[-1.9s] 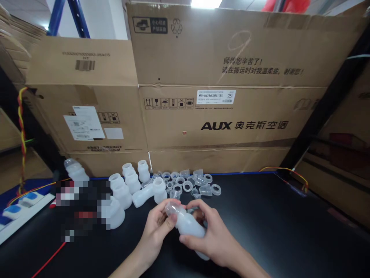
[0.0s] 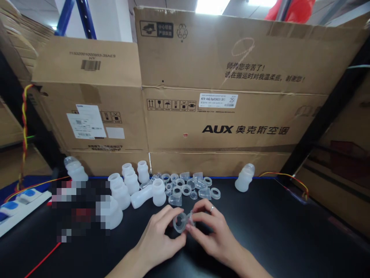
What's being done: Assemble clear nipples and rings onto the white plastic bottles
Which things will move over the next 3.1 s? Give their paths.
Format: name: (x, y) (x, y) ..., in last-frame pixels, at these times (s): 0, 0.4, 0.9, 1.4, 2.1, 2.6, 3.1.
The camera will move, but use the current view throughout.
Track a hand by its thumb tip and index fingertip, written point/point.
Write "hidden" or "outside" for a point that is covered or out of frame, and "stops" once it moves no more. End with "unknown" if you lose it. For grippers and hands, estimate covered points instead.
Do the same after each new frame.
white plastic bottle: (159, 193) (159, 193) (159, 193) (159, 193) (159, 193) (163, 197) (187, 228)
translucent screw ring: (180, 223) (181, 226) (185, 225) (184, 229) (184, 223) (196, 209) (189, 216)
clear silicone nipple: (189, 219) (184, 225) (179, 223) (176, 229) (178, 224) (195, 203) (190, 211)
left hand: (180, 229)/(185, 215) (184, 232)/(184, 214) (185, 242)/(186, 211) (186, 242)/(187, 218) (186, 237)/(184, 210) (165, 197)/(159, 185) (192, 236)/(195, 218)
right hand: (190, 227)/(188, 224) (188, 236)/(182, 235) (195, 224)/(183, 235) (188, 256)/(177, 250) (182, 229)/(182, 235) (192, 217)/(193, 200) (189, 228)/(187, 208)

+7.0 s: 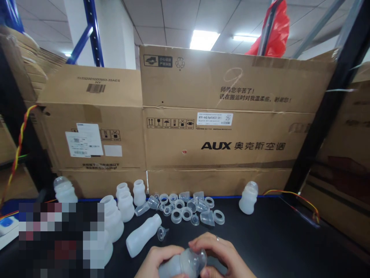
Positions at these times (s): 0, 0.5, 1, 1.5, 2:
white plastic bottle: (175, 268) (191, 246) (202, 231) (238, 215) (245, 209)
translucent screw ring: (190, 263) (205, 237) (216, 219) (240, 201) (250, 195)
clear silicone nipple: (197, 258) (210, 233) (219, 216) (240, 196) (250, 190)
clear dome cap: (198, 258) (210, 233) (219, 216) (240, 196) (251, 190)
clear silicone nipple: (162, 232) (162, 232) (162, 233) (161, 234) (169, 241)

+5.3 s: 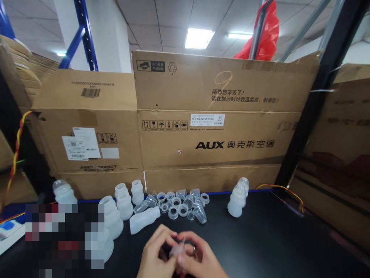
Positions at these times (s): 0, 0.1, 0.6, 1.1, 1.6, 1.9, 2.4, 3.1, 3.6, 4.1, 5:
white plastic bottle: (145, 220) (145, 220) (145, 220) (145, 220) (145, 220) (145, 220) (145, 220) (145, 220) (145, 220) (152, 231) (170, 249)
translucent screw ring: (178, 250) (176, 246) (183, 250) (178, 250) (179, 256) (178, 251) (175, 257) (179, 263) (188, 246) (191, 227) (182, 234)
clear silicone nipple: (180, 247) (177, 241) (183, 250) (178, 250) (179, 256) (179, 251) (175, 257) (179, 263) (187, 244) (190, 225) (184, 229)
left hand: (180, 247)/(172, 253) (180, 244)/(173, 251) (186, 251)/(182, 240) (185, 249)/(178, 253) (185, 245)/(173, 257) (181, 243)/(171, 258) (176, 255)/(172, 257) (188, 261)/(177, 269) (172, 242)/(171, 233) (161, 230)/(161, 216) (185, 264)/(186, 232)
right hand: (178, 270)/(175, 237) (179, 259)/(176, 235) (183, 243)/(176, 242) (182, 266)/(180, 237) (185, 261)/(178, 236) (184, 248)/(176, 243) (183, 265)/(170, 248) (185, 261)/(180, 267) (189, 241)/(188, 236) (193, 228)/(190, 223) (199, 251)/(185, 242)

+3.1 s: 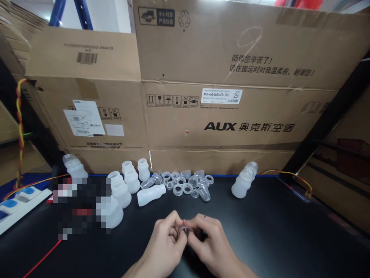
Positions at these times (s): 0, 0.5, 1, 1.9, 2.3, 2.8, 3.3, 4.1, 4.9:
white plastic bottle: (151, 195) (151, 195) (160, 201) (183, 220) (180, 224) stops
translucent screw ring: (183, 232) (192, 218) (196, 203) (187, 208) (192, 212) (191, 222) (192, 220) stops
clear silicone nipple: (183, 232) (191, 217) (195, 201) (189, 204) (196, 208) (196, 221) (198, 219) (198, 217) (200, 217)
left hand: (191, 231)/(182, 236) (176, 214)/(176, 207) (165, 203)/(166, 192) (188, 233)/(190, 207) (186, 235)/(189, 206) (176, 229)/(189, 212) (177, 228)/(187, 210) (179, 230)/(188, 209) (180, 232)/(189, 211)
right hand: (189, 231)/(184, 235) (193, 214)/(191, 210) (198, 203)/(194, 199) (202, 223)/(190, 215) (202, 219)/(202, 206) (195, 220)/(197, 223) (199, 222)/(198, 219) (203, 215)/(204, 222) (202, 209)/(213, 225)

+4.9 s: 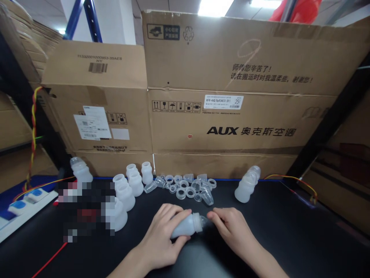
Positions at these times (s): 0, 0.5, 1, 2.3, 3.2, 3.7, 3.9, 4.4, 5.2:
white plastic bottle: (184, 225) (184, 226) (185, 231) (175, 219) (188, 232) (190, 237) (191, 221) (227, 196) (233, 190)
translucent screw ring: (197, 222) (196, 225) (200, 230) (192, 216) (201, 221) (204, 228) (204, 210) (233, 185) (237, 181)
clear silicone nipple: (204, 221) (203, 224) (209, 231) (200, 216) hidden hidden hidden hidden hidden
clear dome cap: (208, 198) (208, 198) (208, 198) (202, 216) (207, 218) (209, 224) (211, 206) (235, 181) (239, 177)
translucent screw ring: (181, 194) (181, 194) (181, 194) (181, 194) (181, 194) (181, 194) (181, 194) (182, 193) (188, 208)
left hand: (184, 236)/(193, 215) (182, 236)/(193, 214) (184, 243)/(197, 220) (182, 215)/(180, 216) (186, 244)/(193, 231) (188, 248)/(198, 249) (191, 240)/(199, 217) (184, 224)/(185, 202) (179, 216)/(181, 197)
right hand: (206, 213)/(217, 230) (200, 234)/(194, 218) (199, 238)/(200, 227) (207, 221)/(197, 210) (208, 209)/(206, 225) (203, 206)/(213, 235) (206, 200)/(205, 210) (230, 186)/(237, 182) (225, 194)/(224, 187)

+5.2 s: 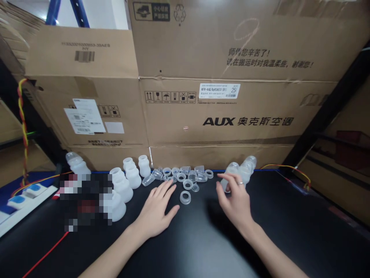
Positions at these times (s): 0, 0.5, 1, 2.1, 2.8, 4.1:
translucent screw ring: (188, 185) (188, 185) (188, 185) (193, 196) (191, 206) (190, 214)
clear silicone nipple: (172, 180) (172, 180) (164, 181) (175, 195) (183, 204) (189, 212)
left hand: (175, 205)/(178, 187) (174, 199)/(168, 182) (171, 199)/(167, 183) (174, 202)/(172, 205) (179, 212)/(187, 211) (191, 231)/(194, 217)
right hand: (220, 183)/(219, 176) (200, 199)/(194, 188) (202, 195)/(203, 181) (196, 205)/(191, 197) (190, 215)/(185, 198) (186, 225)/(185, 208)

